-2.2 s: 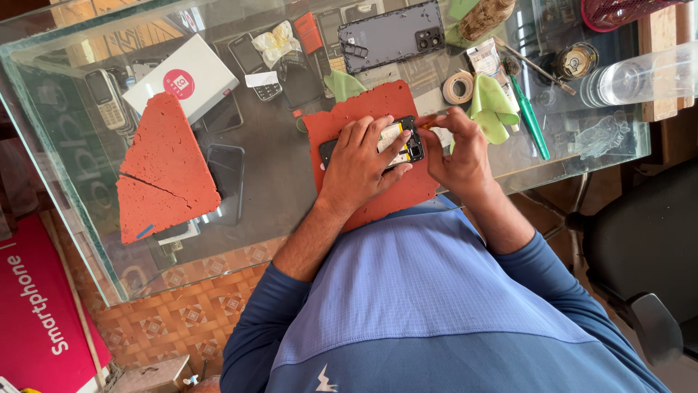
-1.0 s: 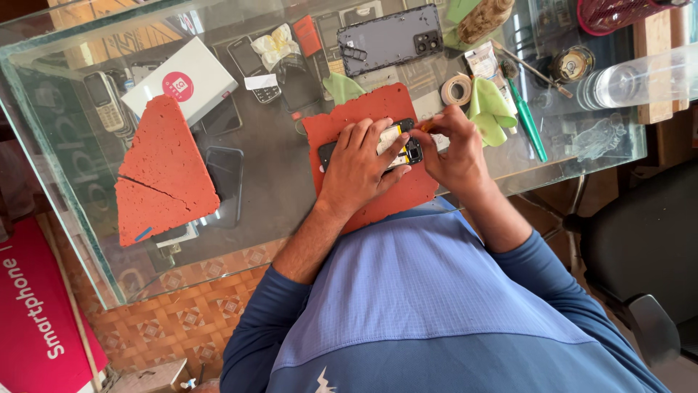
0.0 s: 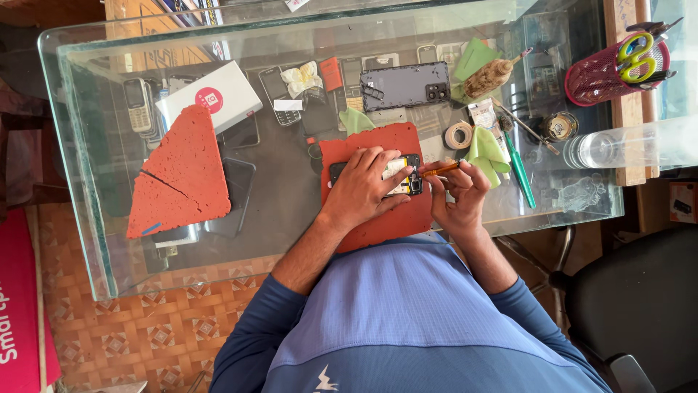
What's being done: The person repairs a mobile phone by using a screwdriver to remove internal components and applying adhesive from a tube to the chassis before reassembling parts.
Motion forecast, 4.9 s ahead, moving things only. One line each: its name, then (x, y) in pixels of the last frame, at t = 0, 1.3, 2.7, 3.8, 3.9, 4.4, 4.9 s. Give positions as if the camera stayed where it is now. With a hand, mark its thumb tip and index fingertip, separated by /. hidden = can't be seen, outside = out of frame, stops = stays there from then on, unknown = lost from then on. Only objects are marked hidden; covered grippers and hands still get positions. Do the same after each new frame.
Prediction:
left hand: (410, 200)/(410, 168) (408, 203)/(398, 152) (407, 198)/(408, 164) (382, 202)/(360, 151) (384, 205)/(361, 153) (379, 203)/(363, 157) (381, 201)/(363, 158)

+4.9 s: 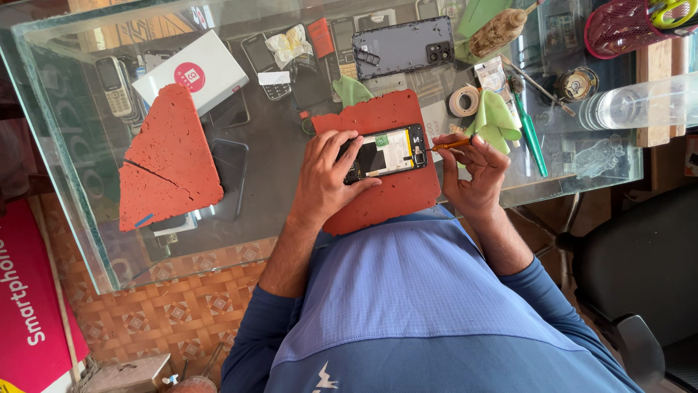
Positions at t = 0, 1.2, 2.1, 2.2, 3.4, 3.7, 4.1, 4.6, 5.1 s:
orange-handled screwdriver: (453, 144) (438, 145) (436, 140) (439, 141) (446, 160) (435, 166) (430, 160) stops
right hand: (442, 153)/(473, 140) (432, 152)/(460, 142) (428, 148)/(455, 132) (427, 143)/(458, 129) (438, 167)/(464, 156) (425, 173)/(451, 164) (429, 167)/(445, 157) (422, 163)/(445, 148) (424, 168)/(448, 154)

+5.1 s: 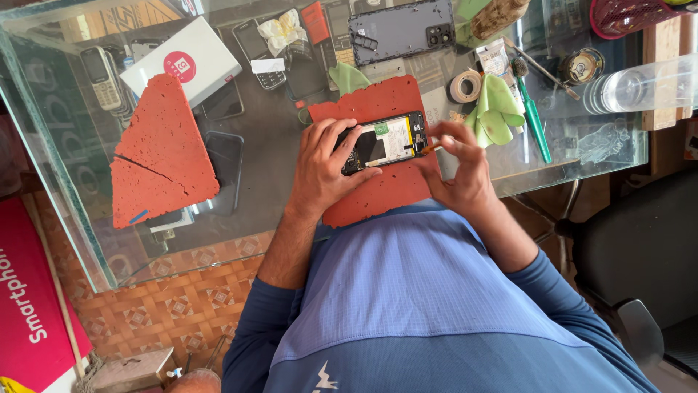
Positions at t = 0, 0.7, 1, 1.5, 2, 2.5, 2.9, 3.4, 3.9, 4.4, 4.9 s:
orange-handled screwdriver: (430, 148) (460, 140) (458, 147) (456, 147) (449, 153) (442, 148) (431, 146) (440, 149) (439, 145) (444, 141) (464, 139)
left hand: (381, 172)/(357, 128) (345, 140)/(337, 113) (330, 137)/(337, 112) (327, 137)/(337, 113) (353, 143)/(347, 117) (353, 143)/(350, 119) (289, 137)/(316, 116) (333, 104)/(332, 96) (412, 43)/(408, 43) (402, 44)/(408, 38) (378, 127)/(363, 103)
right hand: (423, 160)/(447, 146) (448, 149)/(482, 138) (448, 155)/(481, 142) (446, 157)/(477, 144) (443, 160)/(470, 156) (429, 151)/(457, 141) (428, 154)/(449, 139) (421, 152)/(456, 138) (428, 151)/(455, 136) (428, 156)/(459, 137) (441, 152)/(488, 134)

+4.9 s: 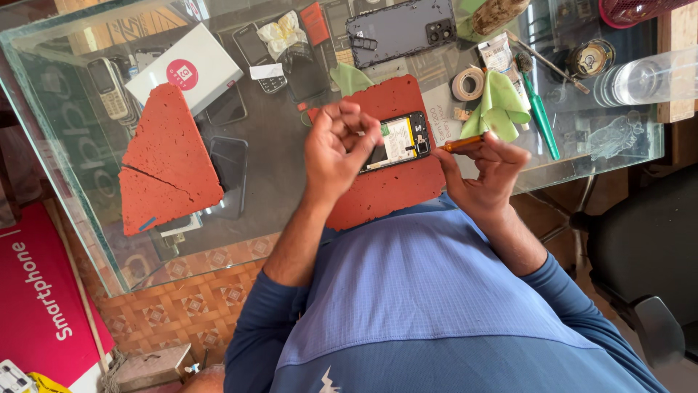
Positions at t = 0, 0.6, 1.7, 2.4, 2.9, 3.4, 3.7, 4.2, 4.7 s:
orange-handled screwdriver: (461, 143) (446, 170) (432, 122) (430, 122) (444, 125) (445, 125) (445, 125) (448, 129) (441, 133)
left hand: (374, 133)/(357, 109) (406, 172)/(380, 144) (397, 135)/(405, 103) (399, 132)/(402, 103) (395, 135)/(404, 123) (403, 138)/(406, 125) (414, 140)/(412, 127) (418, 136)/(408, 134) (418, 136)/(408, 133)
right hand: (439, 156)/(485, 138) (425, 177)/(481, 169) (430, 130)/(450, 117) (430, 129)/(445, 117) (438, 135)/(466, 117) (435, 137)/(465, 118) (435, 136)/(468, 118) (436, 137)/(473, 124) (432, 140)/(465, 129)

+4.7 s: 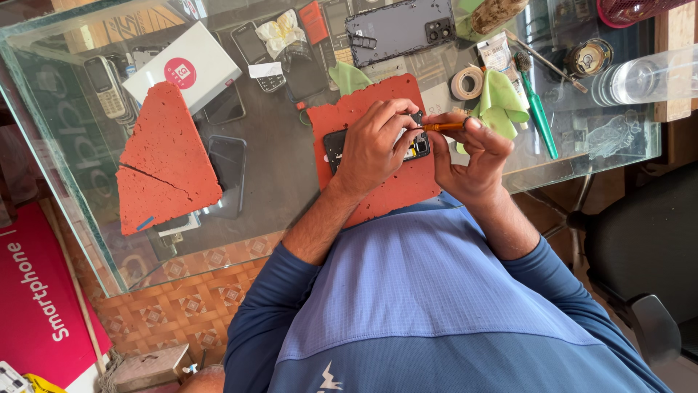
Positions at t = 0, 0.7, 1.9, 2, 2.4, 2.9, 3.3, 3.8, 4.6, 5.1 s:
orange-handled screwdriver: (443, 127) (438, 117) (436, 116) (436, 116) (436, 116) (437, 117) (438, 117) (438, 117) (427, 115) (430, 110)
left hand: (420, 131)/(409, 128) (414, 152)/(402, 123) (412, 152)/(400, 126) (412, 153)/(400, 127) (412, 153)/(400, 127) (412, 152)/(400, 127) (410, 139)/(403, 121) (407, 137)/(403, 122) (412, 145)/(412, 117) (419, 163)/(406, 117)
right hand: (434, 135)/(467, 122) (434, 125)/(458, 109) (432, 123)/(455, 109) (433, 123)/(455, 109) (434, 123)/(456, 109) (434, 125)/(457, 112) (434, 125)/(459, 109) (433, 125)/(457, 110) (423, 122)/(443, 109) (426, 120)/(449, 103)

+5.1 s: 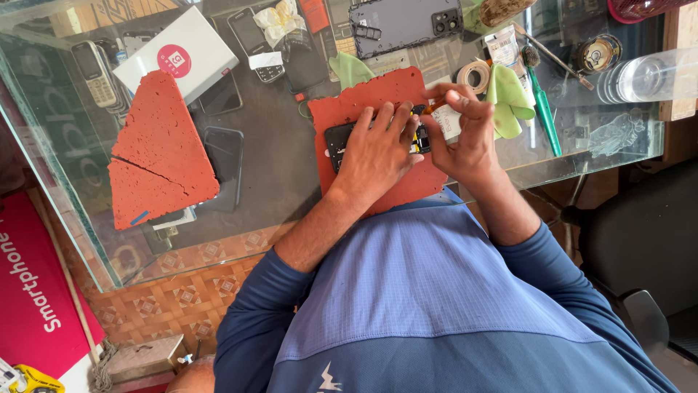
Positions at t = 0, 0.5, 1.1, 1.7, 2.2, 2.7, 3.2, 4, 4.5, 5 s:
orange-handled screwdriver: (433, 107) (440, 111) (439, 113) (502, 102) (483, 111) (457, 129) (450, 129) (468, 126) (482, 119) (477, 118)
left hand: (420, 160)/(408, 114) (417, 168)/(406, 113) (418, 168)/(409, 111) (419, 160)/(413, 113) (395, 150)/(387, 131) (352, 114)/(348, 116) (328, 115)/(322, 114) (411, 7)/outside unknown
right hand: (428, 117)/(453, 100) (424, 121)/(456, 107) (424, 121)/(456, 106) (483, 106)/(537, 99) (464, 119)/(513, 104) (443, 137)/(485, 118) (436, 141)/(475, 120) (452, 136)/(495, 116) (468, 129)/(516, 111) (461, 129)/(508, 109)

